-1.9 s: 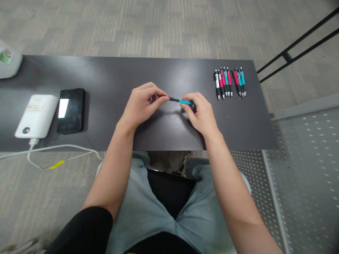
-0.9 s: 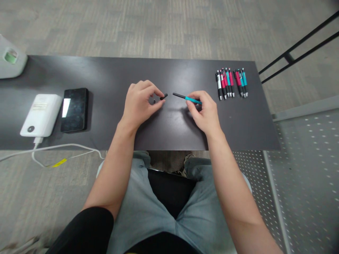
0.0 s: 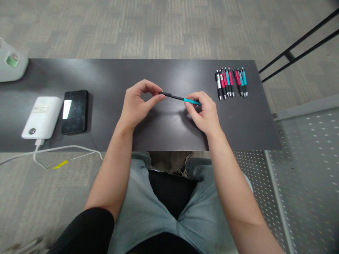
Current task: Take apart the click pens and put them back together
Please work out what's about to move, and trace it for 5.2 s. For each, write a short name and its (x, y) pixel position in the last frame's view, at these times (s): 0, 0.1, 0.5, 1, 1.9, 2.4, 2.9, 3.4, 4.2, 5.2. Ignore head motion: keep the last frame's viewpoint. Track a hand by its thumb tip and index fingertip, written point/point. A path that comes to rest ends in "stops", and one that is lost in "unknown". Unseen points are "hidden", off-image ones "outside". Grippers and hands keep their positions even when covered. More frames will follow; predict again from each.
teal pen barrel with black clip: (192, 102) (192, 103) (192, 103) (191, 104) (187, 105) (182, 104) (185, 106) (188, 105) (192, 104) (191, 105)
black rubber pen grip: (166, 94) (166, 95) (165, 95) (167, 95) (175, 102) (175, 102) (175, 102) (167, 93) (171, 108) (163, 101)
left hand: (164, 95)/(158, 95) (164, 94)/(158, 94) (167, 94)/(158, 96) (167, 93)/(157, 95) (170, 104)/(170, 103) (169, 102)/(169, 103) (168, 100)/(168, 103) (162, 90)/(159, 94) (169, 112)/(171, 101) (169, 111)/(166, 94)
right hand: (184, 103)/(184, 102) (184, 103)/(184, 102) (184, 104)/(183, 102) (183, 105)/(181, 104) (181, 105)/(176, 105) (181, 104)/(175, 105) (178, 107)/(175, 105) (180, 105)/(180, 105) (184, 104)/(185, 103) (183, 105)/(184, 104)

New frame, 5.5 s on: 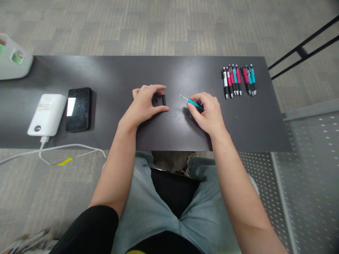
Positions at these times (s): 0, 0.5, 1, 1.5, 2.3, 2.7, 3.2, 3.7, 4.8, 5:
small metal pen spring: (183, 97) (183, 99) (177, 98) (171, 98) (172, 100) (172, 101) (172, 103) (172, 104) (169, 99) (169, 99)
thin white ink refill: (186, 99) (185, 100) (183, 106) (188, 99) (187, 100) (187, 99) (186, 101) stops
left hand: (166, 109)/(166, 89) (169, 107)/(167, 89) (178, 105)/(176, 106) (167, 98)/(168, 98) (170, 105)/(171, 101) (175, 105)/(178, 105) (172, 103)/(170, 106) (171, 106)/(172, 102) (167, 103)/(169, 100) (170, 104)/(171, 95)
right hand: (188, 105)/(188, 104) (186, 106)/(186, 104) (180, 110)/(179, 107) (188, 103)/(188, 104) (188, 103)/(188, 105) (187, 103)/(187, 104) stops

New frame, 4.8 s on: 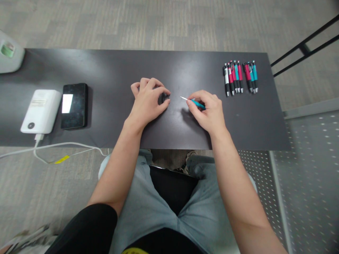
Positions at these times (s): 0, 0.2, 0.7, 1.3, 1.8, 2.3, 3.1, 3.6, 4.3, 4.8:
teal pen barrel with black clip: (198, 104) (197, 105) (195, 107) (200, 103) (199, 103) (202, 103) (198, 101) (195, 97) (199, 95) (197, 97)
thin white ink refill: (185, 99) (184, 99) (182, 104) (164, 81) (176, 94) (177, 94) (174, 96) stops
left hand: (166, 100)/(169, 97) (169, 101)/(171, 92) (179, 103)/(177, 104) (158, 70)/(151, 72) (173, 105)/(178, 103) (178, 105)/(184, 106) (164, 85)/(167, 85) (166, 84)/(164, 82) (178, 101)/(181, 102) (179, 97)/(182, 98)
right hand: (187, 102)/(186, 104) (186, 102)/(185, 104) (183, 104)/(182, 106) (189, 99)/(189, 101) (188, 100)/(188, 102) (190, 98)/(186, 98) (191, 99)/(190, 97) (188, 100)/(191, 92) (192, 96)/(193, 91) (193, 98)/(196, 96)

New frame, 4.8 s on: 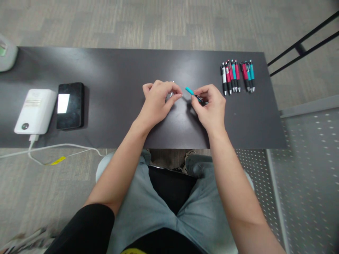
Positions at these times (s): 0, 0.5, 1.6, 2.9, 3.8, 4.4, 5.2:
teal pen barrel with black clip: (195, 96) (194, 97) (195, 98) (237, 116) (195, 94) (193, 93) (196, 92)
small white plastic click piece: (182, 96) (175, 84) (173, 85) (177, 88) (185, 93) (184, 94) (178, 85)
left hand: (177, 96)/(180, 97) (179, 73)/(176, 82) (175, 76)/(174, 83) (190, 97)/(177, 88) (196, 104)/(186, 94) (197, 100)/(181, 96) (183, 79)/(174, 80)
right hand: (191, 97)/(195, 95) (189, 98)/(195, 97) (190, 101)/(194, 98) (242, 104)/(215, 108) (190, 91)/(195, 93) (192, 88)/(198, 92) (195, 87)/(200, 90)

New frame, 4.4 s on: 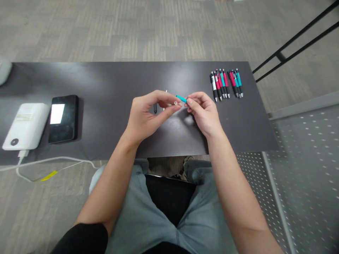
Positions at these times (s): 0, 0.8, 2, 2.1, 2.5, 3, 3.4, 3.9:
teal pen barrel with black clip: (185, 102) (188, 100) (192, 101) (193, 101) (186, 101) (184, 107) (183, 106) (179, 103)
small white plastic click piece: (176, 104) (169, 96) (171, 96) (171, 97) (172, 99) (172, 111) (172, 110) hidden
left hand: (188, 109)/(173, 105) (172, 92)/(166, 91) (179, 99)/(170, 91) (179, 100)/(173, 92) (173, 102)/(170, 102) (168, 110)/(172, 112) (169, 109)/(173, 110) (169, 106)/(175, 108)
right hand: (183, 98)/(190, 100) (186, 96)/(192, 98) (191, 96)/(196, 96) (192, 98)/(196, 96) (183, 101)/(188, 100) (187, 108)/(180, 105) (186, 108)/(178, 109) (182, 107)/(173, 107)

